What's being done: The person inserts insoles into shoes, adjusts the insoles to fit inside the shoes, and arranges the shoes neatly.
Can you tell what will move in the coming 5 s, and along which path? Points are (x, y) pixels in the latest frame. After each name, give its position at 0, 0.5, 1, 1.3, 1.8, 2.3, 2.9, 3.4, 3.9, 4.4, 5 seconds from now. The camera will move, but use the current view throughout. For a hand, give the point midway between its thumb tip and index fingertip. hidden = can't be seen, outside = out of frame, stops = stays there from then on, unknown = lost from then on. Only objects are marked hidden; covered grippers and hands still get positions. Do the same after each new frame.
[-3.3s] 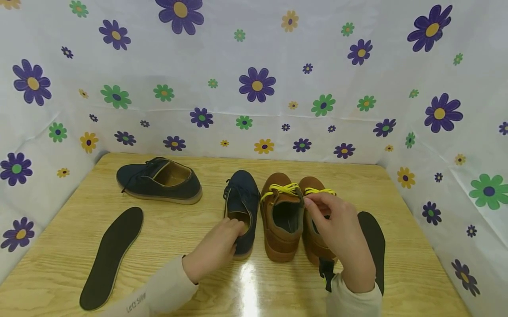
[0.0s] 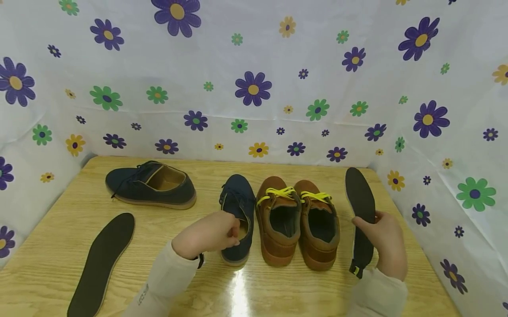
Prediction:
black insole: (363, 213) (311, 187) (287, 190) (274, 197) (268, 201) (257, 201) (262, 193) (307, 181) (293, 194) (244, 227) (248, 234)
left hand: (231, 237) (248, 220) (253, 195) (252, 195) (248, 197) (245, 199) (241, 186) (232, 209) (227, 201) stops
right hand: (349, 211) (308, 193) (289, 193) (278, 195) (265, 197) (251, 196) (262, 193) (296, 186) (280, 193) (237, 222) (241, 221)

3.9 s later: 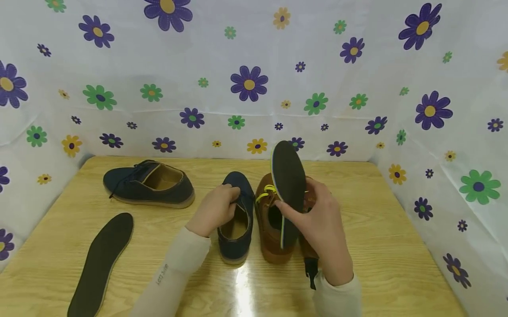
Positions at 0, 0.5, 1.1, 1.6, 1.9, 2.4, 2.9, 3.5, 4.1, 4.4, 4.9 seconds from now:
black insole: (290, 192) (241, 226) (246, 233) (254, 250) (252, 257) (239, 252) (232, 245) (233, 242) (225, 245) (228, 228) (229, 230)
right hand: (277, 191) (234, 220) (239, 220) (246, 230) (241, 235) (232, 231) (224, 226) (223, 218) (218, 228) (213, 244) (217, 248)

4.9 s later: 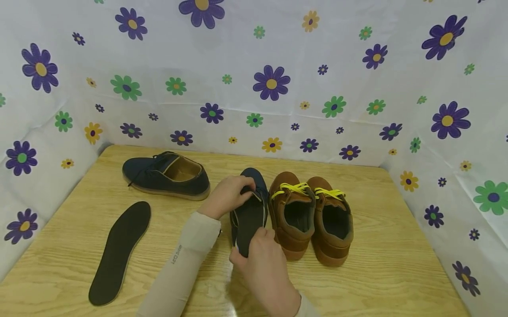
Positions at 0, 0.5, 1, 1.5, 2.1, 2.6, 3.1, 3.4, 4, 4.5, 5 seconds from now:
black insole: (249, 224) (250, 214) (249, 207) (247, 209) hidden hidden hidden hidden (252, 207) stops
right hand: (237, 241) (238, 230) (237, 220) (239, 218) (241, 209) (239, 213) stops

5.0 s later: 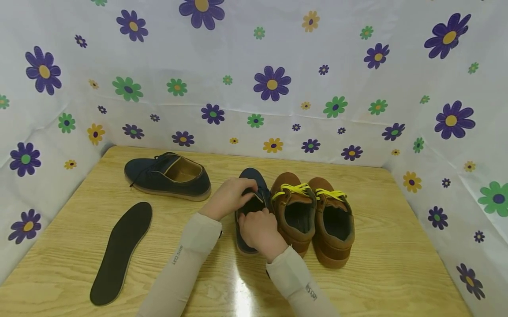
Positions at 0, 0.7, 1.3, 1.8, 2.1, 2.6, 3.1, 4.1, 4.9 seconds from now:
black insole: (253, 206) (253, 206) (252, 208) (249, 223) stops
navy blue lace-up shoe: (167, 176) (167, 176) (167, 176) (167, 176) (167, 176) (167, 176) (168, 177) (179, 180) (194, 192)
left hand: (248, 192) (248, 193) (248, 195) (237, 188) (204, 169) (152, 172) (158, 176) (159, 176) (173, 184)
right hand: (238, 216) (235, 216) (232, 218) (238, 212) (248, 208) (249, 209) (251, 210) stops

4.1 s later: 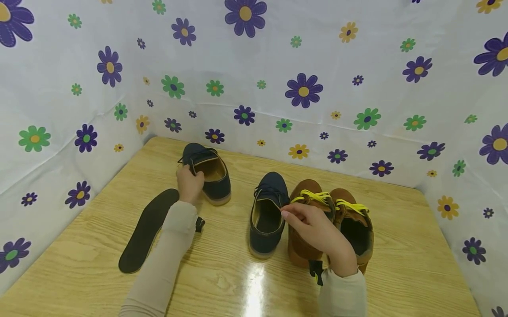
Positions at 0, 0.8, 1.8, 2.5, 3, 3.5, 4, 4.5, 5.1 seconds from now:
black insole: (148, 229) (148, 229) (148, 229) (148, 229) (148, 229) (148, 229) (148, 229) (148, 229) (165, 209)
navy blue lace-up shoe: (207, 173) (220, 185) (228, 198) stops
left hand: (190, 167) (202, 176) (209, 186) (209, 189) (211, 188) (213, 189) (212, 191) (205, 188) (168, 193)

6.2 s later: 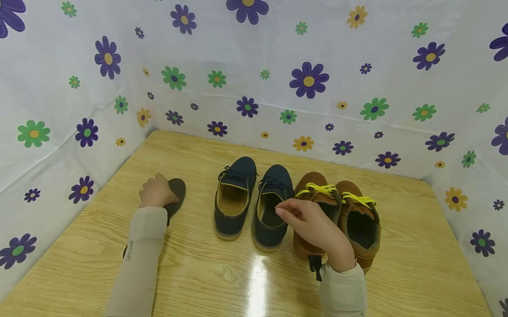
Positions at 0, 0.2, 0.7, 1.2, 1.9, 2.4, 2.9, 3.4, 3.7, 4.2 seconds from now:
black insole: (170, 203) (170, 203) (174, 199) (182, 197) (205, 195) (228, 188) (243, 183) (246, 183) (250, 183) (266, 183)
left hand: (169, 189) (169, 186) (178, 177) (187, 172) (206, 165) (211, 157) (213, 153) (214, 152) (216, 153) (222, 156)
right hand: (268, 207) (269, 208) (268, 208) (269, 208) (269, 206) (271, 191) (259, 188) (255, 193) (261, 191) (276, 189)

